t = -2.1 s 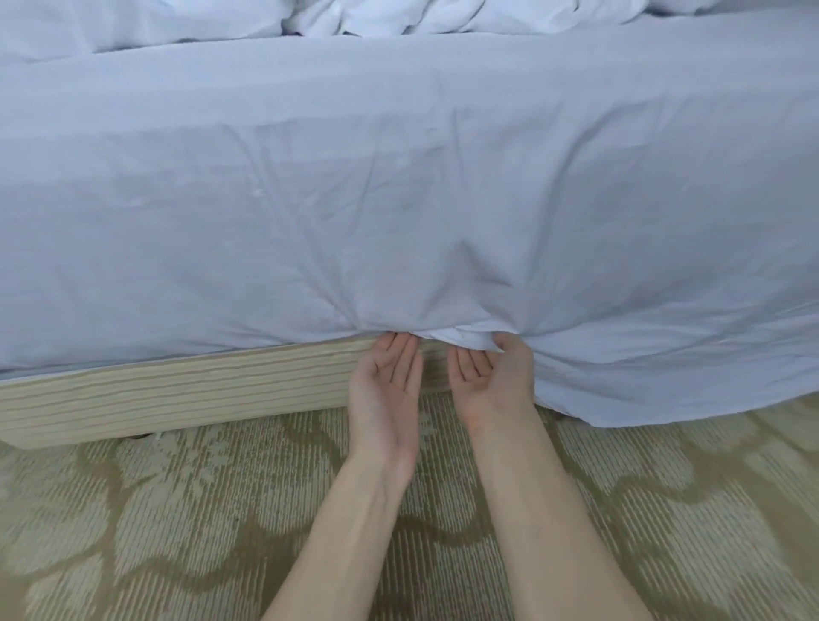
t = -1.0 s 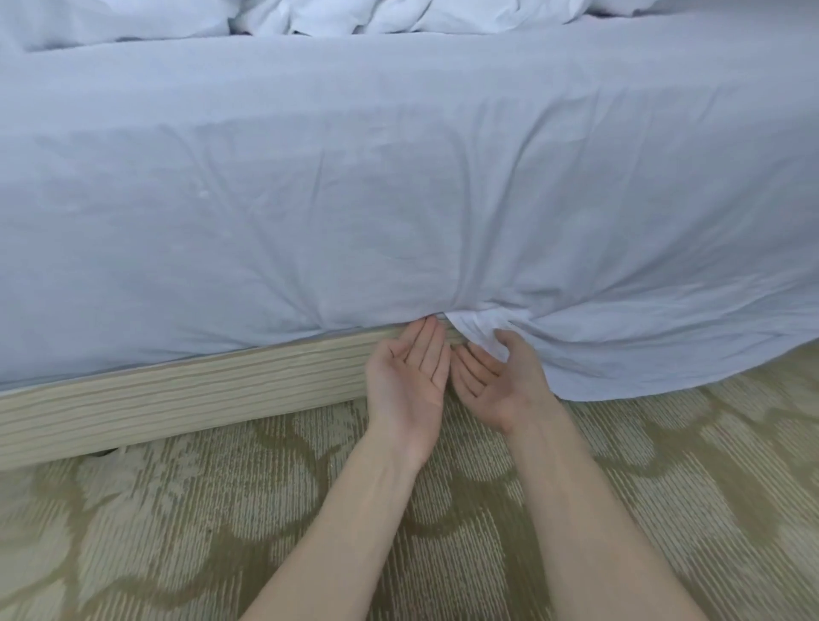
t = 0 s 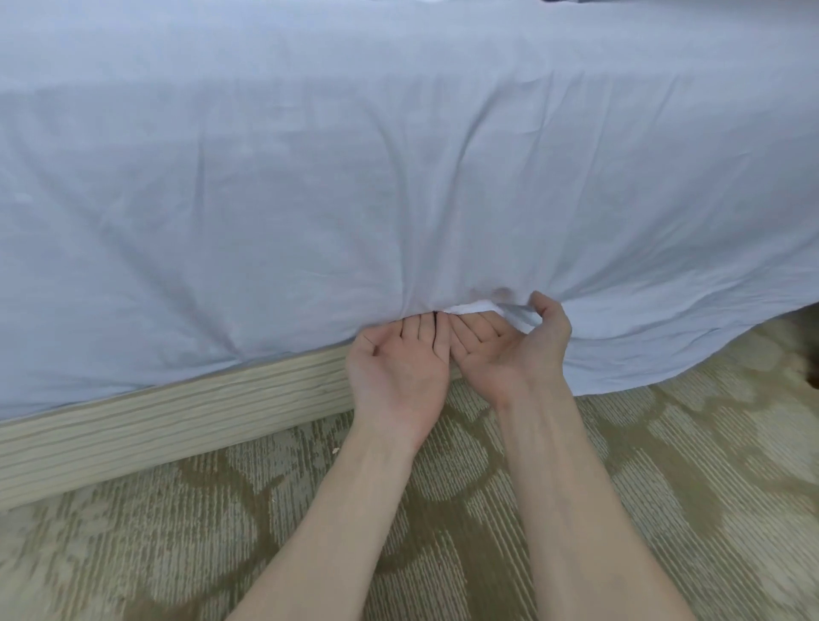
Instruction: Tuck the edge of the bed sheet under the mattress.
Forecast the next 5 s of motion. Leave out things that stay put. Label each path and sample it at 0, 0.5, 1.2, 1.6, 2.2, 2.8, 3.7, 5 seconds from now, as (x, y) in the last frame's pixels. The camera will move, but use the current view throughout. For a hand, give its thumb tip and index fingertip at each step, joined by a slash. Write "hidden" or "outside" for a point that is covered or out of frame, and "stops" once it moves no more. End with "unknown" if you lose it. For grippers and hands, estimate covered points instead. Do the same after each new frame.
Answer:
white bed sheet: (422, 173) (445, 180) (509, 152) (483, 151) (502, 152) (601, 128) (590, 132) (616, 128)
left hand: (407, 320)/(415, 287) (401, 374)/(427, 351) (491, 323)/(492, 318) (468, 312)/(466, 311) (497, 275)/(488, 259) (543, 298)/(538, 291) (559, 291)/(571, 284) (571, 275)/(574, 267)
right hand: (520, 284)/(460, 294) (529, 267)/(462, 291) (570, 284)/(541, 290) (587, 252)/(543, 269) (585, 242)/(531, 257) (641, 253)/(617, 268) (579, 285)/(554, 299) (672, 219)/(611, 234)

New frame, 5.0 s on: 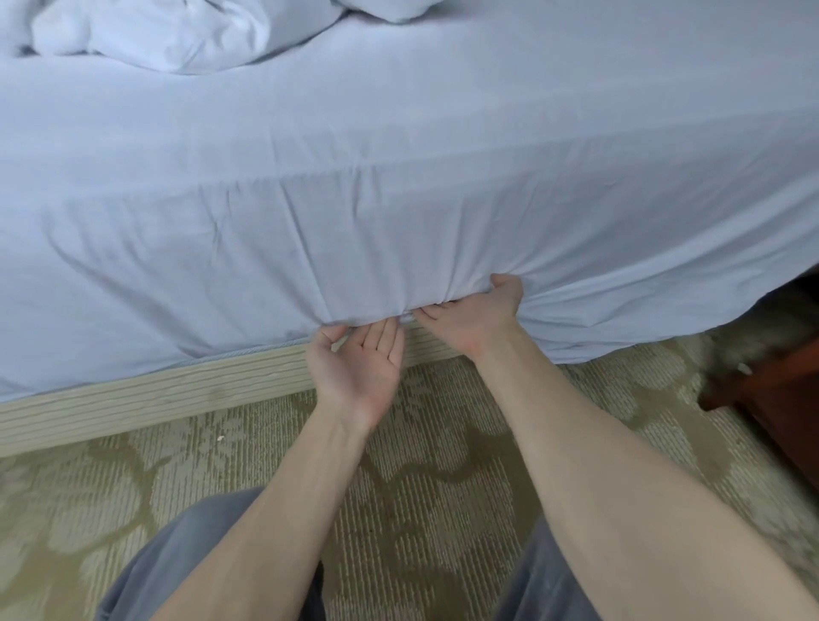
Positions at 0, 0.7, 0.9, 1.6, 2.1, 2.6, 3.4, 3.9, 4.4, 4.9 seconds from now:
white bed sheet: (422, 173) (496, 170) (516, 168) (516, 180) (532, 174) (556, 169) (578, 173) (573, 152) (615, 136) (622, 115)
left hand: (358, 322)/(386, 307) (425, 307)/(441, 301) (429, 296)/(448, 283) (446, 316)/(451, 307) (455, 303)/(454, 286) (514, 314)/(516, 306) (531, 284)/(547, 271) (548, 285)/(554, 282) (592, 295)/(589, 288) (599, 286)/(604, 273)
right hand: (478, 267)/(436, 271) (534, 285)/(503, 292) (568, 259)/(506, 273) (560, 262)/(507, 286) (573, 273)/(525, 272) (574, 293)/(562, 297) (641, 262)/(579, 263) (632, 276)/(605, 280) (647, 307)/(633, 315) (658, 271)/(624, 282)

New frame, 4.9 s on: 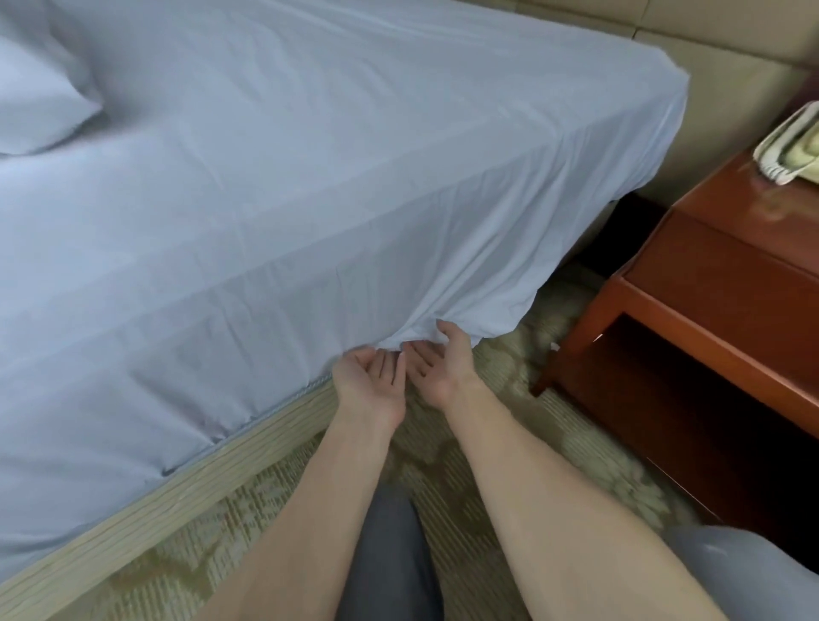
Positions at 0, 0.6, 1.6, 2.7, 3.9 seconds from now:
white bed sheet: (346, 192) (342, 192) (383, 183) (430, 171) (435, 176)
left hand: (380, 356)/(381, 342) (388, 352)/(380, 330) (407, 336)/(393, 317) (431, 334)/(429, 322) (441, 327)/(437, 312)
right hand: (431, 320)/(413, 334) (443, 268)/(416, 294) (447, 274)/(415, 286) (513, 263)/(501, 275) (478, 287)/(467, 293)

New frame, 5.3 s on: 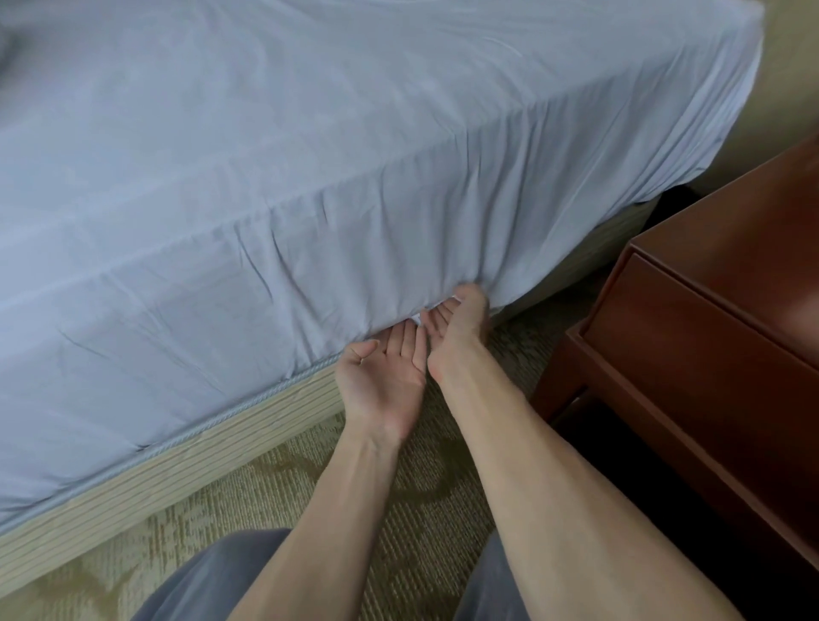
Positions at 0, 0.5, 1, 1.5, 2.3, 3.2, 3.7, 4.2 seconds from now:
white bed sheet: (358, 173) (361, 167) (371, 167) (386, 168) (386, 184) (409, 178) (401, 163) (392, 147)
left hand: (386, 340)/(399, 308) (402, 352)/(408, 317) (410, 329)/(421, 304) (435, 324)/(428, 287) (446, 333)/(443, 303) (463, 297)/(463, 272) unknown
right hand: (446, 293)/(434, 296) (471, 317)/(463, 320) (496, 280)/(468, 279) (496, 274)/(463, 269) (520, 294)/(518, 287) (534, 271)/(504, 267) unknown

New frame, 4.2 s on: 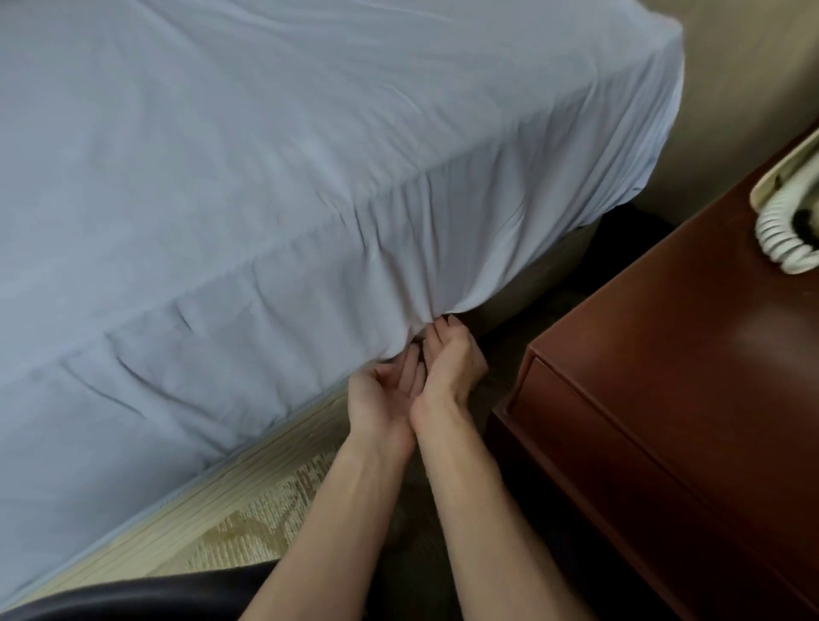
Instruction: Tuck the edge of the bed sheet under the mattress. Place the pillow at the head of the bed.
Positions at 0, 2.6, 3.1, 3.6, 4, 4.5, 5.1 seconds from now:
white bed sheet: (301, 198) hidden (520, 66) (480, 7) (266, 233) stops

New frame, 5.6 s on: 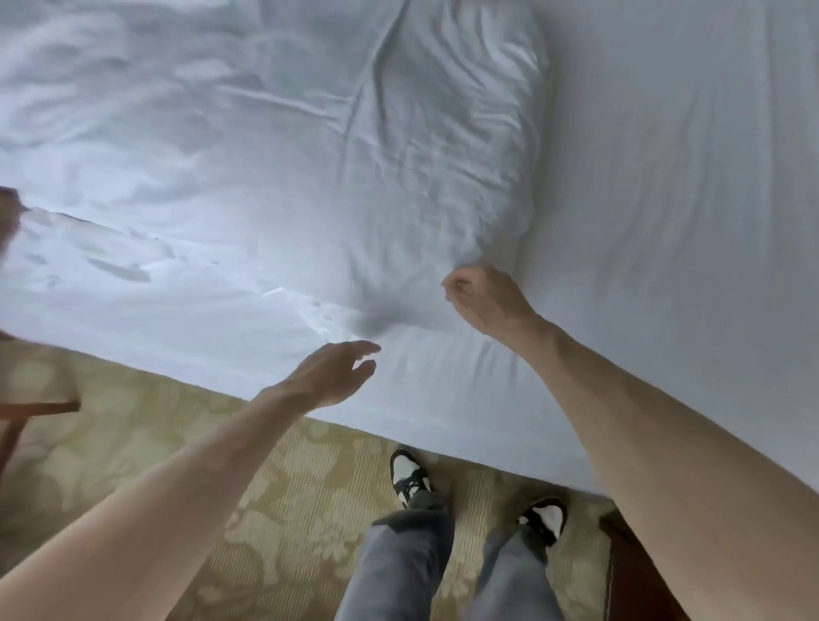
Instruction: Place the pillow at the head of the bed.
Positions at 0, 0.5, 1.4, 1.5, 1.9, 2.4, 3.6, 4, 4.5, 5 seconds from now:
left hand: (371, 361)/(379, 346) (161, 280)/(190, 265) outside outside outside outside outside outside outside outside
right hand: (451, 291)/(441, 300) (266, 176)/(273, 176) outside outside outside outside outside outside outside outside

